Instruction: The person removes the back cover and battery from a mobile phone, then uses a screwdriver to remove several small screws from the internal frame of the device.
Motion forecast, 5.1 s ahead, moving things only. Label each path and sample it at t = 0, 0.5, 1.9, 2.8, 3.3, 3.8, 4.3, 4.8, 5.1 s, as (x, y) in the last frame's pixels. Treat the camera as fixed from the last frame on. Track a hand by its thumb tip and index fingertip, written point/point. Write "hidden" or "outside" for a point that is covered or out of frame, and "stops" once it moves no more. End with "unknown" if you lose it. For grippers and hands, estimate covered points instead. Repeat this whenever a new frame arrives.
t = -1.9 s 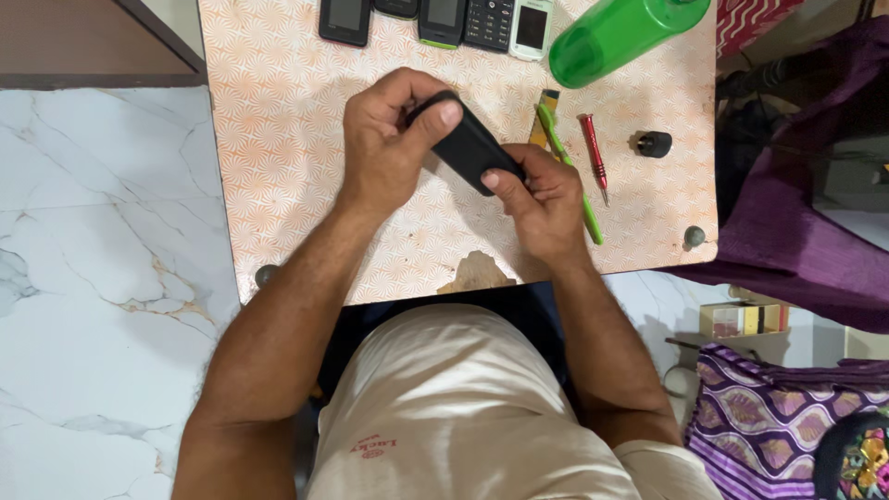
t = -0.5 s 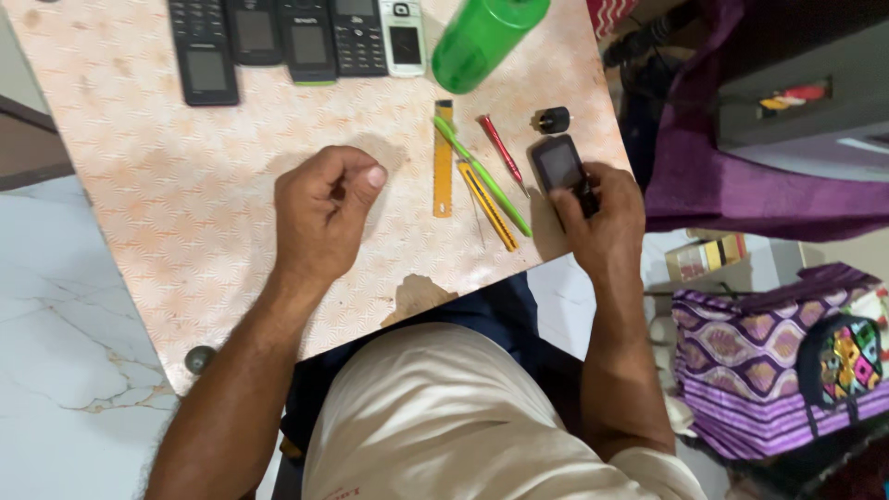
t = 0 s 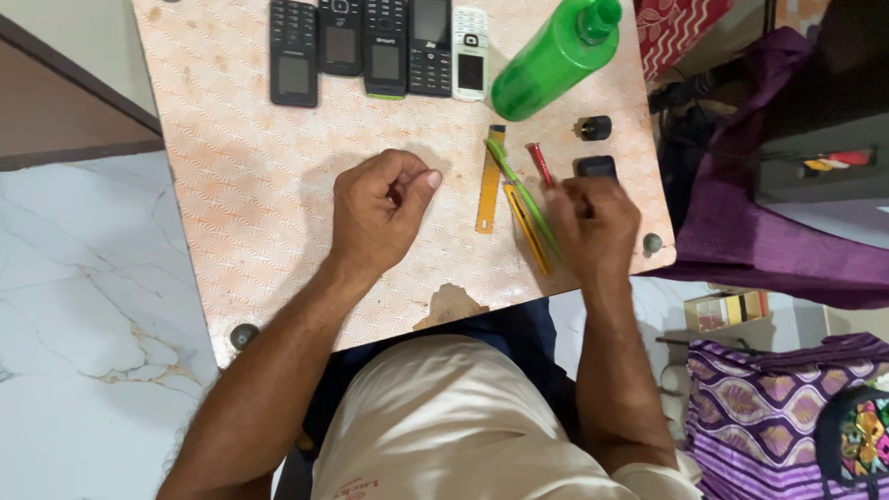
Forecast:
lime green and black keypad phone: (340, 31) (340, 31) (340, 31) (340, 31) (340, 31) (340, 31) (341, 45) (469, 139) (441, 214)
black phone back cover: hidden hidden hidden hidden hidden hidden hidden (466, 140) (440, 215)
left hand: (434, 175)/(425, 181) (427, 169)/(418, 176) (416, 164)/(408, 170) (406, 163)/(398, 169) (396, 155)/(391, 153) (368, 158)/(356, 147) (361, 160)/(337, 135) (355, 142)/(358, 130) (411, 177)/(428, 173)
right hand: (554, 191)/(565, 186) (478, 179)/(485, 174) (421, 156)/(426, 145) (422, 157)/(420, 145) (417, 156)/(420, 133) (386, 145)/(391, 109) (359, 95)/(317, 6) (525, 89)/(425, 169) (475, 175)/(422, 237)

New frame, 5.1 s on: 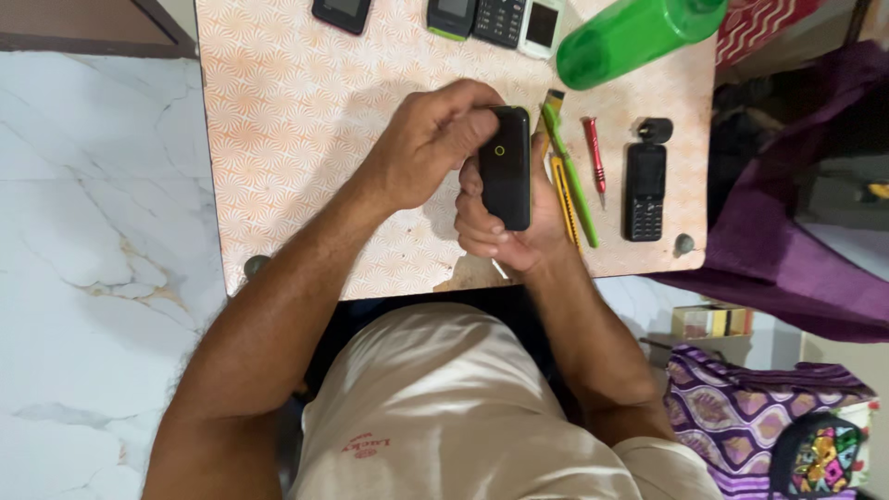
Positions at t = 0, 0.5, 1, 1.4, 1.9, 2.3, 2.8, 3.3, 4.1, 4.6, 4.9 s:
lime green and black keypad phone: (506, 167) (474, 165) (465, 164) (474, 165) (482, 158) (475, 158) (476, 162) (493, 169) (477, 186) stops
black phone back cover: (506, 167) hidden hidden hidden (482, 158) (474, 157) (471, 163) (493, 168) hidden hidden hidden
left hand: (493, 117)/(502, 118) (484, 127)/(489, 97) (475, 112)/(485, 110) (468, 107)/(489, 107) (481, 133)/(482, 108) (479, 128)/(489, 93) (478, 125)/(476, 121) (479, 139)/(458, 156) (476, 172)/(504, 141) (473, 178)/(504, 145) (467, 178)/(499, 147)
right hand: (546, 131)/(481, 187) (487, 171)/(482, 158) (468, 196)/(455, 178) (492, 198)/(481, 154) (462, 206)/(500, 146) (501, 190)/(482, 152) (466, 237)/(490, 141) (473, 188)/(505, 145) (459, 206)/(484, 136) (456, 205)/(500, 131) (458, 207)/(493, 130)

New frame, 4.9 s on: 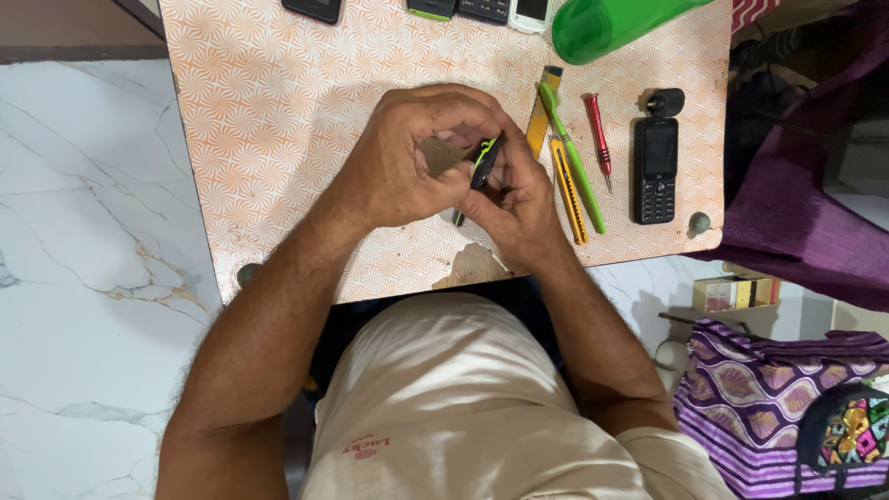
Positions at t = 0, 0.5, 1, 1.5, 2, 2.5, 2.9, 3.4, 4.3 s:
lime green and black keypad phone: (479, 172) (476, 172) (476, 165) (471, 166) (470, 166) (473, 168) (484, 153) (504, 154) (328, 33)
black phone back cover: hidden hidden hidden hidden hidden (461, 108) (410, 106) (412, 110) (400, 123)
left hand: (460, 166)/(493, 130) (454, 161)/(487, 134) (450, 152)/(477, 133) (444, 150)/(476, 127) (455, 144)/(480, 112) (461, 92)/(463, 79) (393, 61)/(397, 42) (397, 94)/(415, 57) (245, 9)/outside
right hand: (455, 196)/(490, 106) (455, 196)/(486, 105) (447, 187)/(485, 99) (445, 185)/(477, 98) (455, 173)/(473, 98) (482, 180)/(497, 109) (500, 172)/(528, 107) (537, 143)/(544, 128) (369, 204)/(383, 126)

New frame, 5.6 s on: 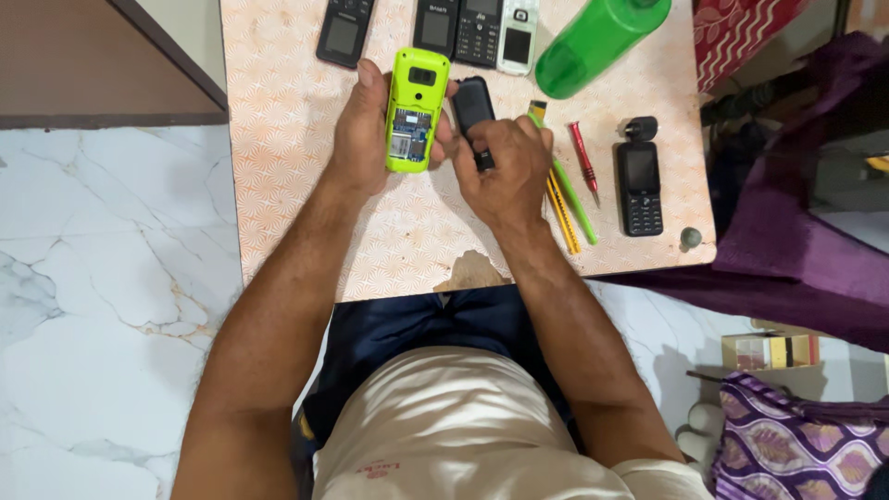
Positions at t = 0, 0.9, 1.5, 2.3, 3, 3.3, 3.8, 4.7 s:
left hand: (355, 69)/(446, 88) (378, 71)/(463, 101) (373, 67)/(464, 101) (363, 63)/(462, 97) (371, 69)/(462, 99) (370, 68)/(462, 101) (374, 70)/(463, 103) (375, 74)/(461, 105)
right hand: (461, 142)/(472, 139) (441, 160)/(450, 161) (439, 168)/(446, 162) (433, 172)/(437, 161) stops

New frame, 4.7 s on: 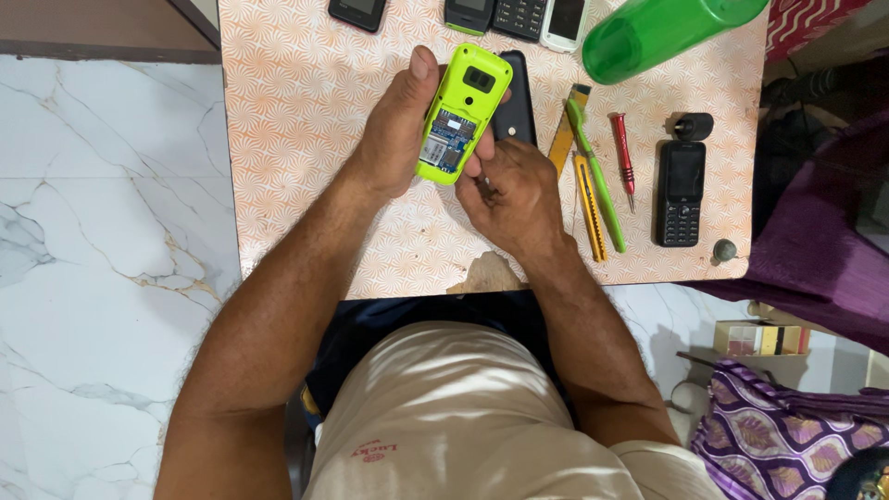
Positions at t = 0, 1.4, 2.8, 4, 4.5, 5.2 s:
lime green and black keypad phone: (463, 114) (460, 119) (454, 159) (437, 170) stops
red precision screwdriver: (624, 158) (624, 158) (578, 156) (555, 157) stops
left hand: (413, 58)/(502, 96) (441, 58)/(485, 108) (471, 189)/(454, 135) (439, 203)/(454, 151) (433, 196)/(455, 145) (433, 204)/(452, 146)
right hand: (459, 171)/(463, 155) (639, 181)/(651, 165) (566, 148)/(574, 140) (552, 160)/(604, 130) (558, 156)/(604, 131) (561, 157)/(608, 131)

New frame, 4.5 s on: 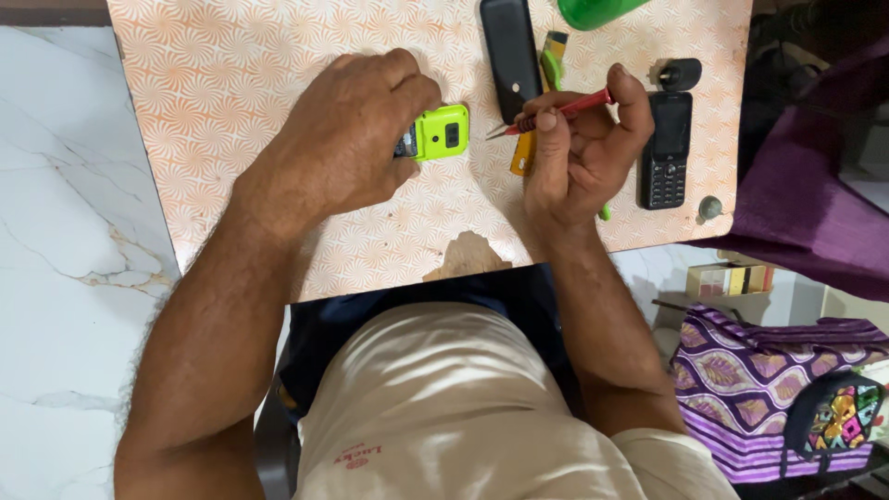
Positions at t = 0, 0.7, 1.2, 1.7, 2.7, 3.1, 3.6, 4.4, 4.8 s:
lime green and black keypad phone: (414, 136) (410, 138) (409, 133) (408, 129) (390, 132) (411, 125) (414, 137) (419, 145) (419, 149)
red precision screwdriver: (554, 114) (559, 118) (594, 111) (586, 118) (568, 130) (559, 130) (536, 129) (522, 140) (518, 148)
right hand: (555, 115)/(610, 83) (558, 116)/(615, 84) (582, 111)/(642, 83) (574, 114)/(583, 150) (557, 124)/(619, 83) (546, 132)/(612, 82) (536, 136)/(589, 104) (514, 151)/(561, 112) (505, 161)/(533, 120)

